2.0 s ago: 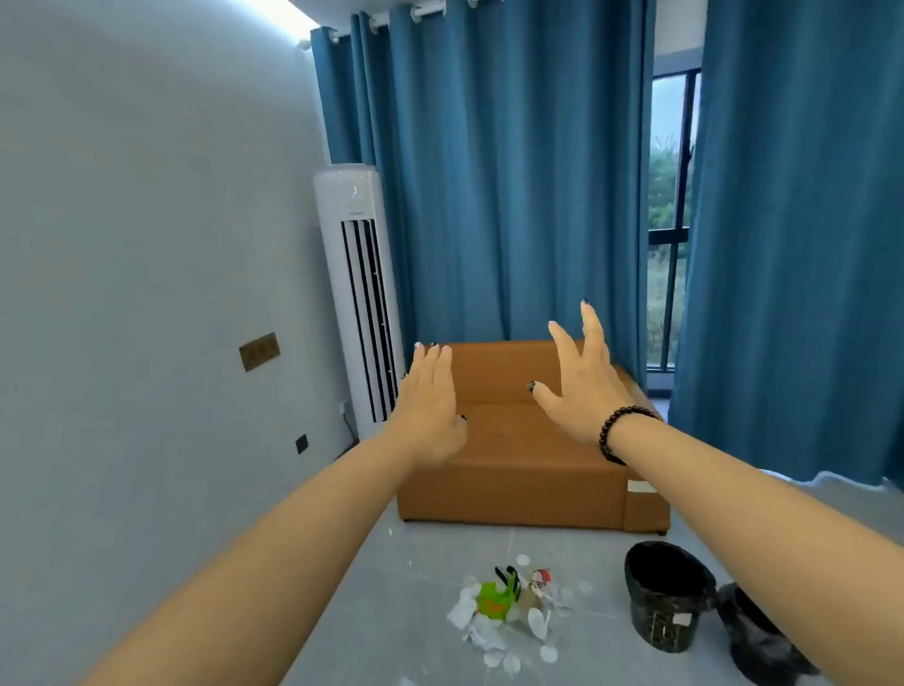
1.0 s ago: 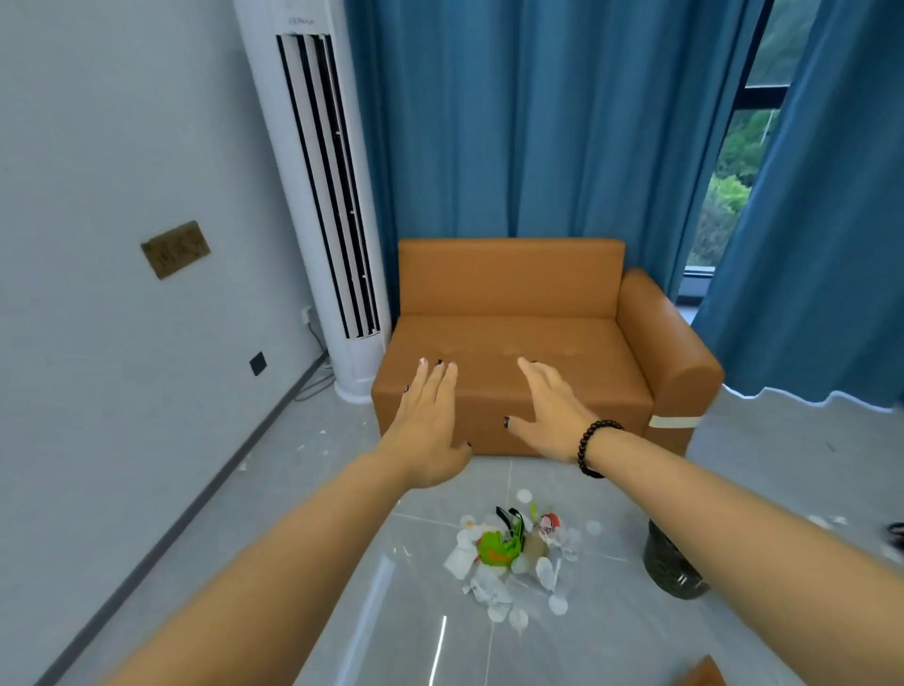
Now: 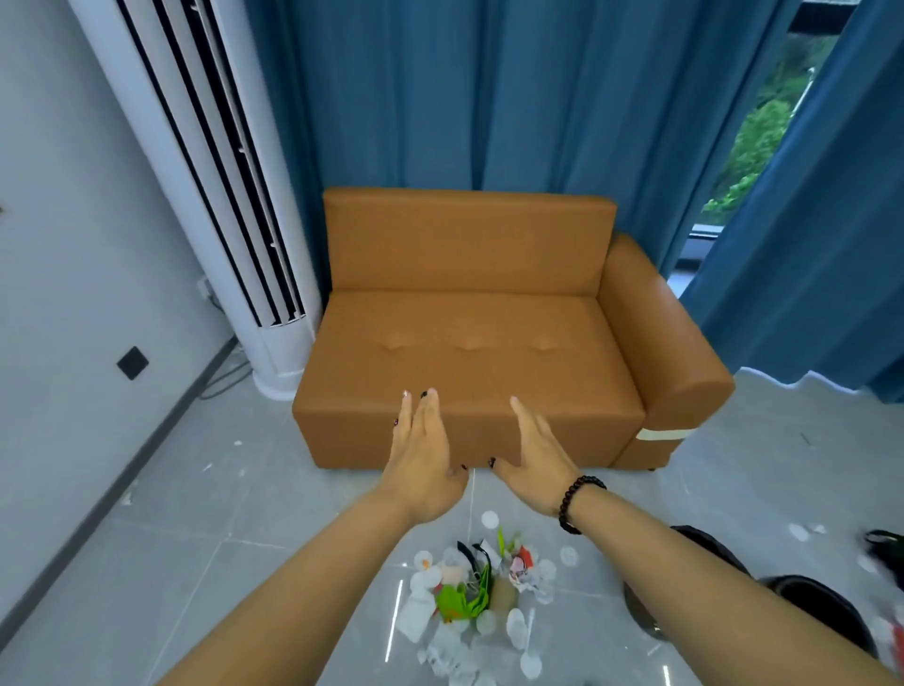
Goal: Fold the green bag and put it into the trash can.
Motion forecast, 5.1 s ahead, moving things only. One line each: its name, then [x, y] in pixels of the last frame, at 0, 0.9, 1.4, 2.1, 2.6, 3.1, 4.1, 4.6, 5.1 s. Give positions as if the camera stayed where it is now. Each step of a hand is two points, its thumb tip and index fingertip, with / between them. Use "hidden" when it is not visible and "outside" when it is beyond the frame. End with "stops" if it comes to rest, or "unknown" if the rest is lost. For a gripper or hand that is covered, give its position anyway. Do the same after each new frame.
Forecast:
green bag with black handles: [462, 597] [462, 597] [462, 597] [469, 599] [467, 609] outside outside outside outside
left hand: [459, 459]/[428, 387] [514, 531]/[474, 512] [496, 575]/[470, 555] [465, 592]/[442, 589] [458, 602]/[457, 580] outside outside outside outside
right hand: [489, 453]/[514, 389] [547, 508]/[540, 483] [510, 567]/[503, 546] [480, 565]/[472, 553] [506, 584]/[498, 578] outside outside outside outside

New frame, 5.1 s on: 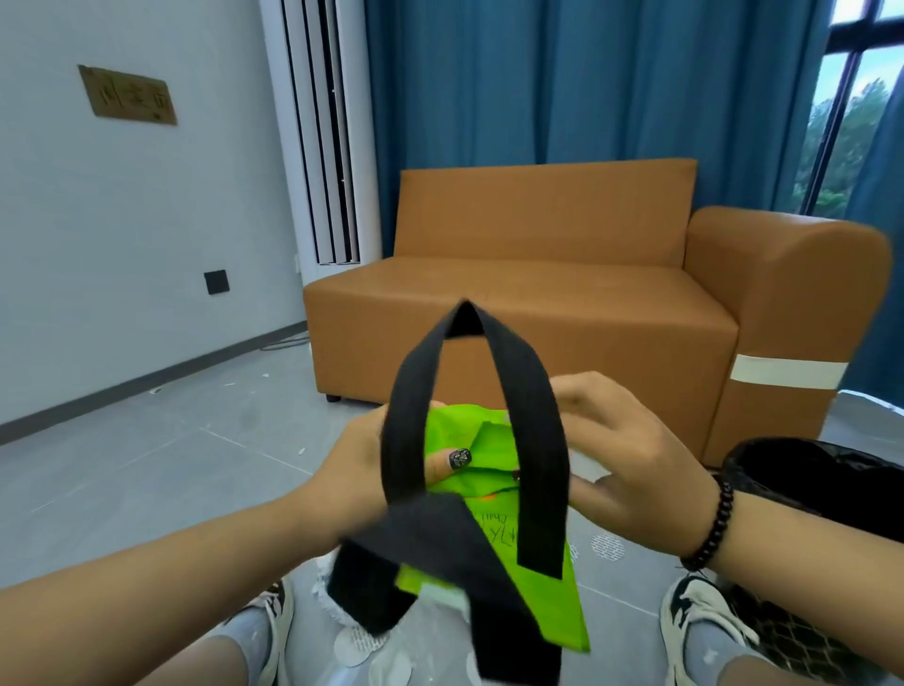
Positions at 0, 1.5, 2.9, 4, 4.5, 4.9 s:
green bag with black handles: [487, 509] [511, 516] [509, 488] [504, 469] [503, 447] [524, 431]
left hand: [469, 461]/[457, 417] [484, 470]/[471, 436] [495, 430]/[484, 436] [490, 440]/[475, 426] [493, 434]/[505, 436] [512, 457]/[496, 408]
right hand: [522, 446]/[508, 411] [566, 432]/[537, 417] [540, 458]/[520, 416] [528, 442]/[521, 421] [537, 440]/[521, 408] [552, 435]/[541, 396]

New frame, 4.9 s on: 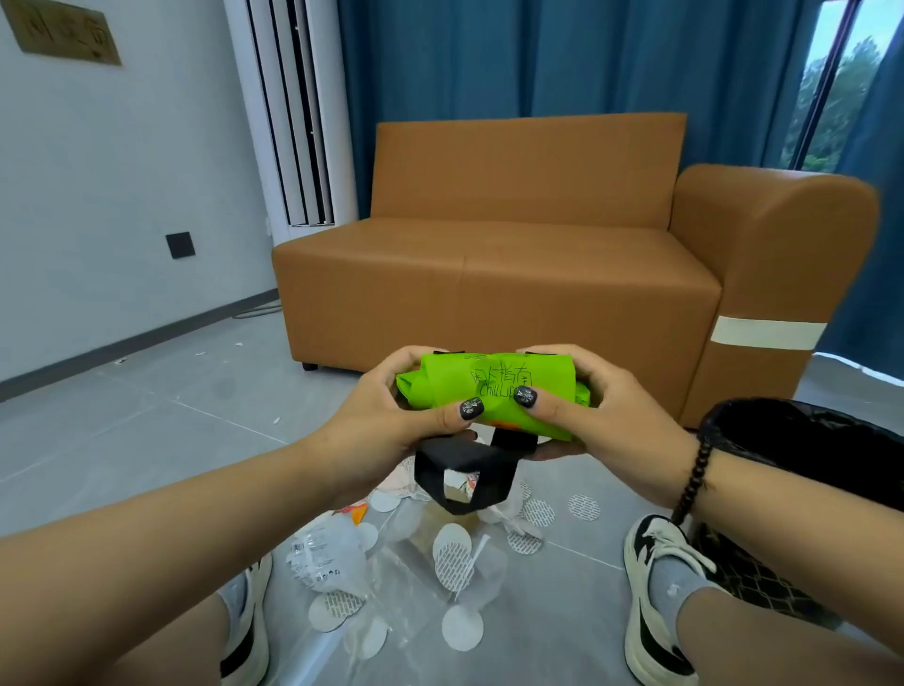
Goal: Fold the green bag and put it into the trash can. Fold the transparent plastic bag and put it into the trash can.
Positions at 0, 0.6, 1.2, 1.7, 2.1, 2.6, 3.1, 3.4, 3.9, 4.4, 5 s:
green bag with black handles: [492, 393] [610, 371] [752, 322] [886, 378] [859, 397] [788, 448] [703, 550] [675, 548] [686, 551] stops
black patterned trash can: [798, 509] [798, 509] [798, 509] [798, 509] [798, 509] [793, 529] [744, 568] [732, 559] [747, 589] stops
left hand: [480, 422]/[464, 370] [567, 356]/[576, 360] [700, 305]/[709, 305] [807, 393]/[808, 394] [784, 466]/[758, 491] [751, 505]/[740, 500] [682, 592]/[683, 577] [647, 599]/[632, 600] [590, 554]/[589, 552] [526, 567]/[527, 562] [446, 573]/[453, 573]
right hand: [522, 397]/[513, 356] [622, 408]/[616, 360] [758, 314]/[773, 286] [864, 368]/[865, 325] [860, 391]/[861, 357] [793, 438]/[781, 411] [692, 535]/[674, 504] [675, 559]/[667, 514] [679, 582]/[687, 518] [619, 436]/[601, 435] [489, 548]/[513, 541]

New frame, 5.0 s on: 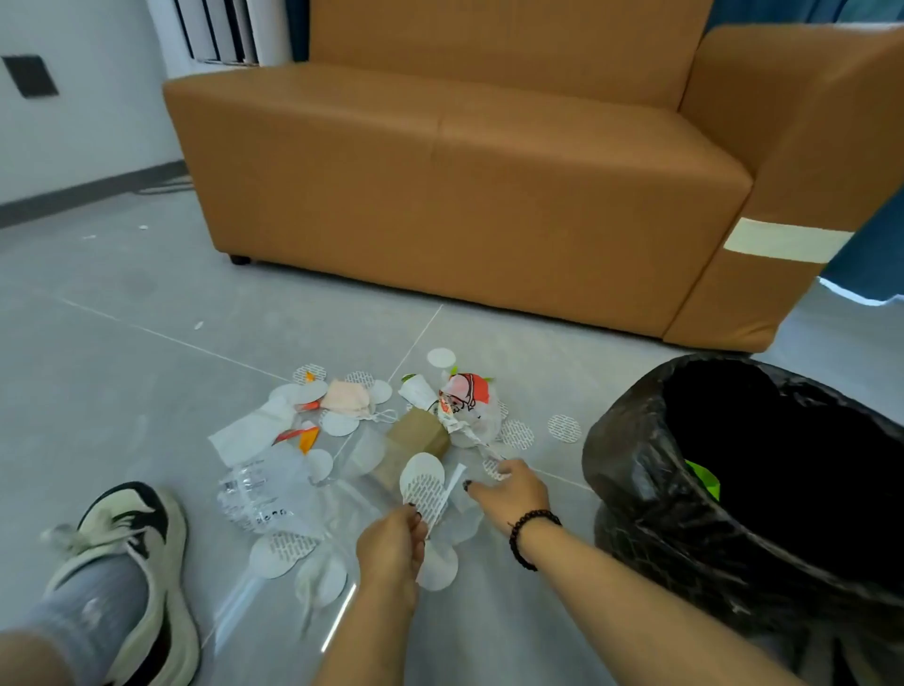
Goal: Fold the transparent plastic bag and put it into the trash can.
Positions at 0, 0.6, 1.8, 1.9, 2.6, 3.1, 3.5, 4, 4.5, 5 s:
transparent plastic zip bag: [459, 512] [489, 431] [836, 550] [827, 595] [731, 551] [692, 560] [720, 580] [716, 545] [724, 552] [720, 525]
left hand: [414, 514]/[423, 515] [443, 493]/[451, 501] [615, 368]/[684, 330] [608, 425]/[705, 388] [725, 393]/[649, 401] [688, 535]/[654, 428] [718, 526]/[697, 459] [659, 439]/[626, 392] [679, 460]/[637, 424] [697, 510]/[665, 441]
right hand: [465, 484]/[491, 473] [520, 383]/[525, 405] outside outside/[890, 379] [825, 442]/[823, 409] [826, 479]/[775, 420] [792, 456]/[806, 435] [789, 448]/[785, 411] [781, 465]/[762, 426] [768, 437]/[762, 394]

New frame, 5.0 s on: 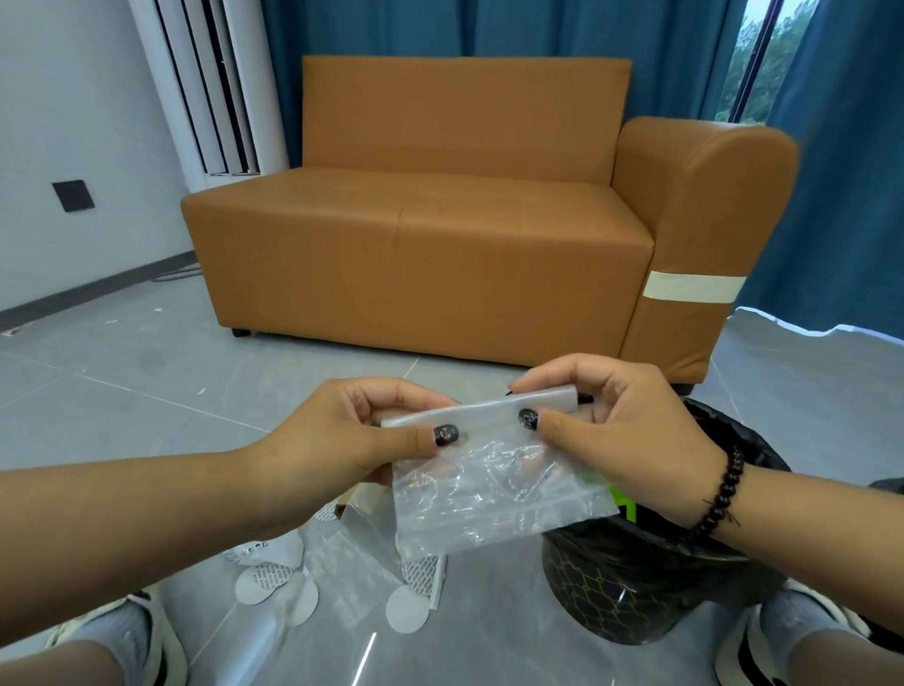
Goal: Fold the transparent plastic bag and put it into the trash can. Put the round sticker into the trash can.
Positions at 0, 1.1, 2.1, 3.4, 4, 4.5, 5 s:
transparent plastic zip bag: [494, 474] [491, 444] [634, 414] hidden hidden hidden hidden
round printed sticker: [421, 573] [421, 573] [421, 573] [421, 573] [421, 573] [421, 573] [436, 603]
round white sticker: hidden [413, 534] [413, 534] [413, 534] [413, 534] [413, 534] [419, 575]
left hand: [459, 457]/[462, 426] [463, 454]/[452, 427] [600, 431]/[596, 435] [517, 442]/[525, 427] [339, 511]/[345, 487] [317, 515]/[326, 495] [325, 498]/[339, 475]
right hand: [528, 421]/[515, 395] [541, 434]/[509, 403] [675, 418]/[681, 384] [602, 397]/[581, 386] [426, 482]/[413, 476] [408, 561]/[394, 488] [433, 581]/[410, 541]

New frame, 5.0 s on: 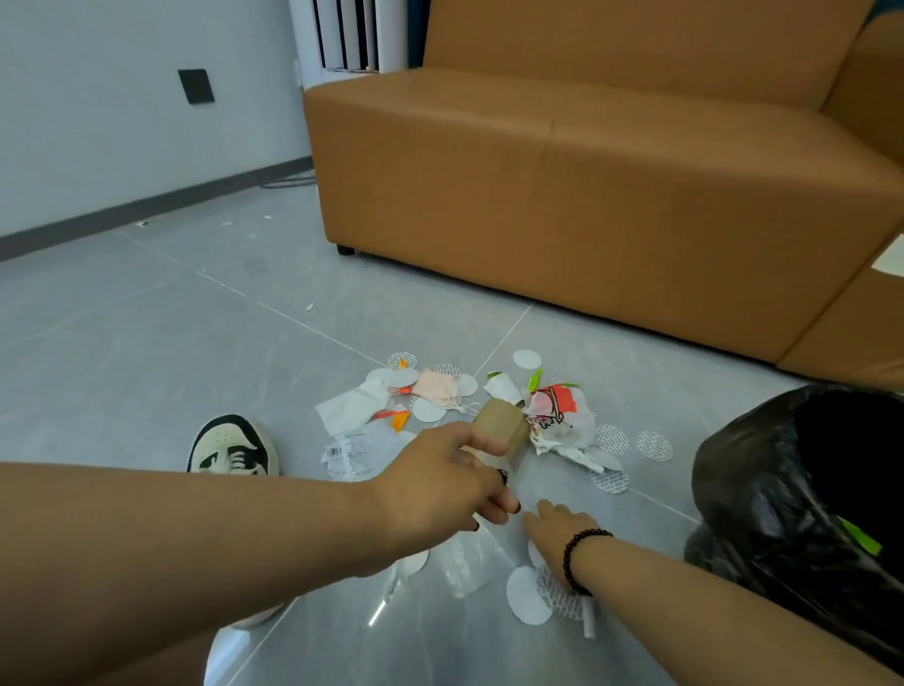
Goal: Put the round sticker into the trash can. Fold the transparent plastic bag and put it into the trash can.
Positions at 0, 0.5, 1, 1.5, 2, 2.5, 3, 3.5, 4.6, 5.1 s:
round printed sticker: [559, 591] [555, 546] [751, 544] [767, 506] [894, 500] outside outside hidden hidden hidden
round white sticker: [538, 553] [548, 528] [742, 543] [775, 529] outside outside hidden hidden hidden hidden
round printed sticker: hidden [561, 552] [805, 552] outside hidden hidden hidden hidden hidden hidden
transparent plastic bag: [476, 554] [476, 554] [476, 554] [476, 554] [476, 554] [476, 554] [476, 554] [476, 554] [494, 558] [521, 448]
left hand: [496, 475]/[510, 449] [543, 514]/[558, 496] [721, 561]/[731, 542] [749, 498]/[762, 519] [853, 497]/[871, 501] outside outside [640, 516]/[652, 533] [507, 494]/[518, 503] [554, 518]/[504, 395]
right hand: [559, 567]/[531, 514] [569, 533]/[563, 520] [804, 542]/[766, 526] outside outside outside outside [890, 514]/[848, 506] [495, 503]/[515, 491] [540, 486]/[538, 475]

